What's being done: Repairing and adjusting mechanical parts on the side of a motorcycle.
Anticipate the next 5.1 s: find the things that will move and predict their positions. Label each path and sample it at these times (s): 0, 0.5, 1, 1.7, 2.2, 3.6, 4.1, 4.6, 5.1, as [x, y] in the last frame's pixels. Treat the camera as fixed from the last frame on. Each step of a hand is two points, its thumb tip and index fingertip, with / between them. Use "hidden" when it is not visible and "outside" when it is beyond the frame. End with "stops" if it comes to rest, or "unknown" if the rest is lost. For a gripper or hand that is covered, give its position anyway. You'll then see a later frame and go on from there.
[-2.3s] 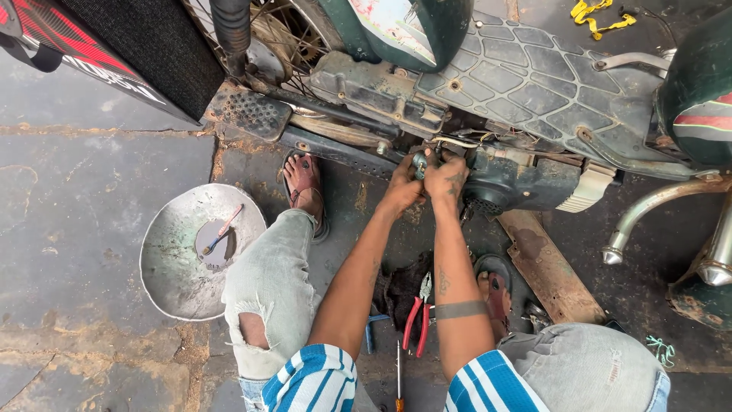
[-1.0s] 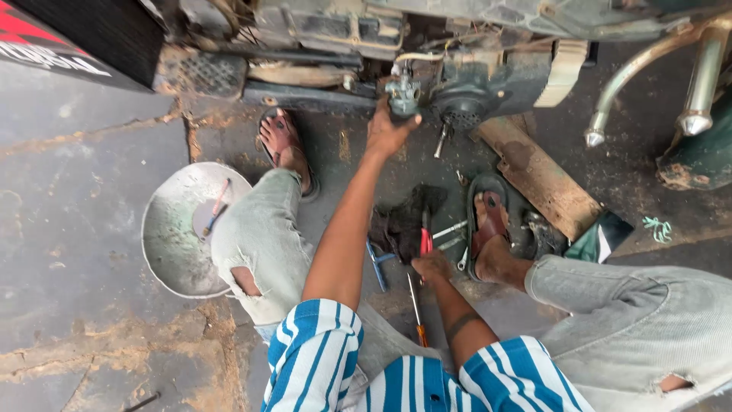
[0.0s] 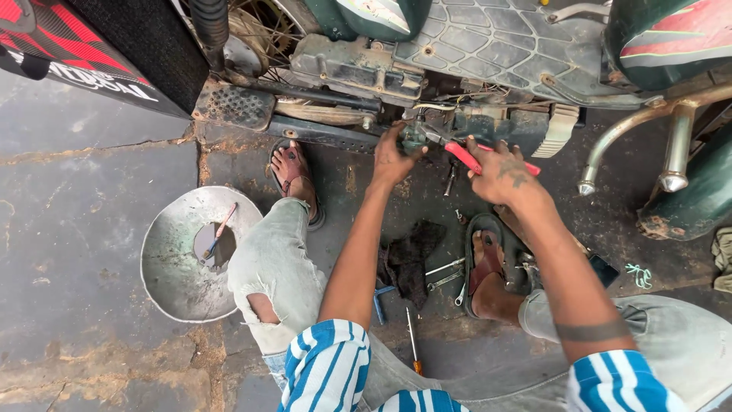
red-handled pliers: [460, 151] [453, 130] [487, 119] [516, 138] [492, 149] [440, 134] [440, 132] [454, 130] [456, 123]
left hand: [426, 153]/[401, 123] [430, 144]/[402, 114] [489, 130]/[496, 142] [506, 142]/[512, 160] [476, 147]/[511, 142] [462, 129]/[489, 128] [449, 126]/[469, 132] [429, 120]/[456, 137] [431, 129]/[470, 115]
right hand: [471, 177]/[469, 138] [474, 149]/[473, 131] [511, 159]/[504, 152] [533, 161]/[537, 125] [548, 170]/[494, 167] [461, 160]/[471, 150] [469, 148]/[475, 121] [490, 134]/[482, 121] [485, 128]/[480, 137]

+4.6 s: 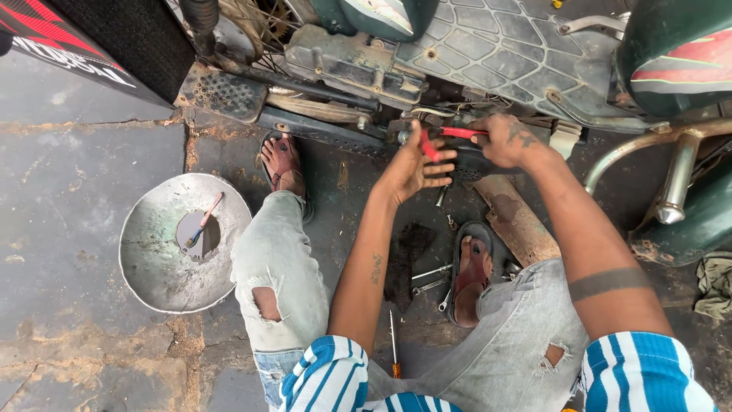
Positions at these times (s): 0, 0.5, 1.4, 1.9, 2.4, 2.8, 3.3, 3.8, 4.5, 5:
red-handled pliers: [440, 137] [442, 131] [448, 138] [452, 145] [440, 143] [455, 145] [451, 149] [452, 145] stops
left hand: [417, 123]/[445, 140] [417, 134]/[460, 120] [444, 127]/[466, 133] [441, 138]/[472, 137] [421, 137]/[431, 150] [413, 143]/[411, 139] [425, 142]/[429, 146] [430, 151]/[421, 148] [436, 140]/[411, 124] [431, 154]/[425, 142]
right hand: [480, 141]/[472, 126] [475, 134]/[469, 143] [482, 140]/[478, 140] [461, 121]/[481, 148] [455, 160]/[465, 163] [469, 157]/[478, 160] [469, 165]/[484, 166] [465, 161]/[483, 167] [456, 162]/[478, 170] [470, 154]/[484, 153]

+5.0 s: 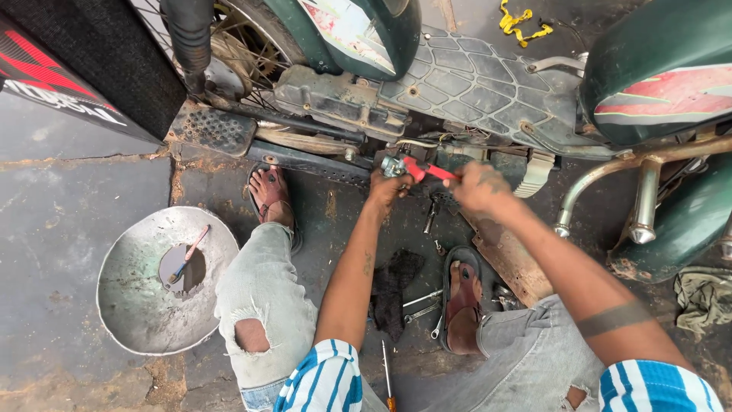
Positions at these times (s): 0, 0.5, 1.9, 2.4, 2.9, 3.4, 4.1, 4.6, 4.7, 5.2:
red-handled pliers: [427, 171] [440, 145] [395, 316] [392, 302] [405, 311] stops
small metal carburetor: [393, 167] [398, 165] [386, 155] [380, 144] [383, 141] [385, 139] [383, 151] hidden hidden hidden
left hand: [412, 181]/[405, 170] [414, 181]/[393, 167] [403, 155]/[376, 141] [391, 145]/[365, 125] [390, 139]/[364, 127] [393, 139]/[368, 127] [390, 143]/[379, 134] [396, 151]/[392, 141] [397, 150]/[392, 140] [384, 149]/[378, 141]
right hand: [447, 180]/[460, 178] [469, 161]/[477, 161] [410, 318]/[408, 312] [403, 305]/[406, 307] [403, 313]/[407, 317] [407, 319]/[407, 313] [372, 273]/[373, 266] [422, 157]/[426, 127] [423, 158]/[426, 128] [418, 184]/[408, 159]

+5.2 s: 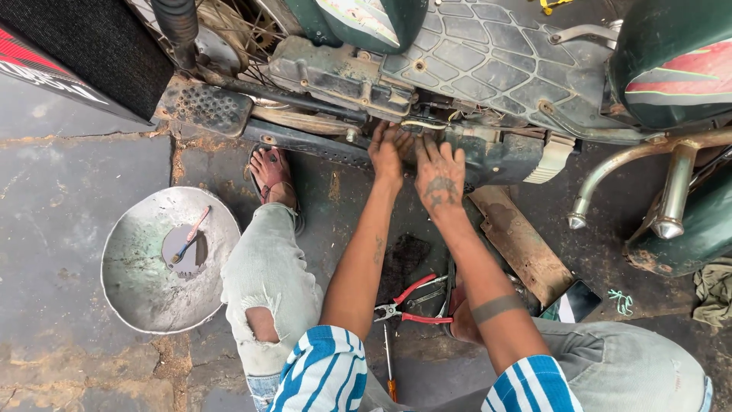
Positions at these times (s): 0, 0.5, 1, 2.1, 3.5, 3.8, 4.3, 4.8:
blue T-handle socket wrench: hidden hidden hidden [359, 281] [385, 233] [379, 218] [372, 180] [364, 149]
left hand: [395, 128]/[390, 118] [399, 128]/[396, 125] [400, 137]/[399, 126] [378, 275]/[375, 271] [380, 250]/[369, 253] [347, 191]/[334, 177] [378, 148]/[367, 142] [369, 135]/[366, 123]
right hand: [430, 166]/[420, 139] [418, 124]/[419, 123] [412, 127]/[414, 125] [394, 279]/[398, 281] [378, 226]/[352, 228] [352, 226]/[343, 231] [349, 200]/[358, 186] [341, 162]/[351, 150]

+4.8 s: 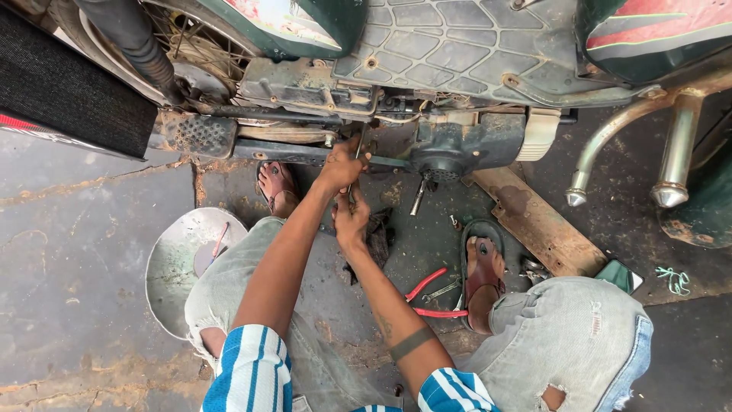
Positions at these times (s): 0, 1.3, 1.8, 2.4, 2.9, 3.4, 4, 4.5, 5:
blue T-handle socket wrench: [353, 177] [354, 175] [382, 250] [387, 243] [387, 243] [406, 256] [366, 236] [348, 216] [336, 186]
left hand: [366, 156]/[364, 143] [353, 219]/[350, 184] [391, 122]/[390, 116] [393, 128]/[389, 122] [396, 136]/[387, 123] [411, 140]/[405, 127] [372, 211]/[354, 187] [346, 218]/[334, 192] [322, 214]/[302, 186]
right hand: [340, 189]/[351, 174] [347, 186]/[354, 168] [379, 253]/[385, 253] [397, 133]/[414, 124] [395, 137]/[404, 125] [401, 278]/[425, 266] [354, 263]/[359, 263] [345, 227]/[339, 224] [327, 195]/[327, 191]

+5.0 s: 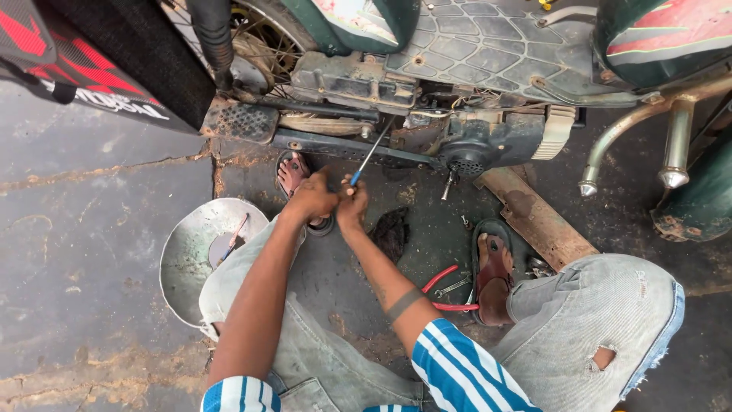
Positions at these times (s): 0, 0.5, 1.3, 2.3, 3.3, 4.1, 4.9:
blue T-handle socket wrench: [364, 164] [358, 153] [354, 159] [376, 157] [384, 151] [409, 272] [387, 237]
left hand: [343, 193]/[324, 168] [330, 168]/[318, 162] [329, 166]/[315, 165] [370, 151]/[362, 155] [393, 156]/[377, 148] [400, 212]/[390, 173] [420, 145]/[423, 143]
right hand: [347, 179]/[345, 176] [336, 164]/[332, 176] [337, 166]/[332, 177] [369, 157]/[357, 166] [381, 161]/[373, 164] [393, 286]/[404, 286] [561, 38]/[574, 29]

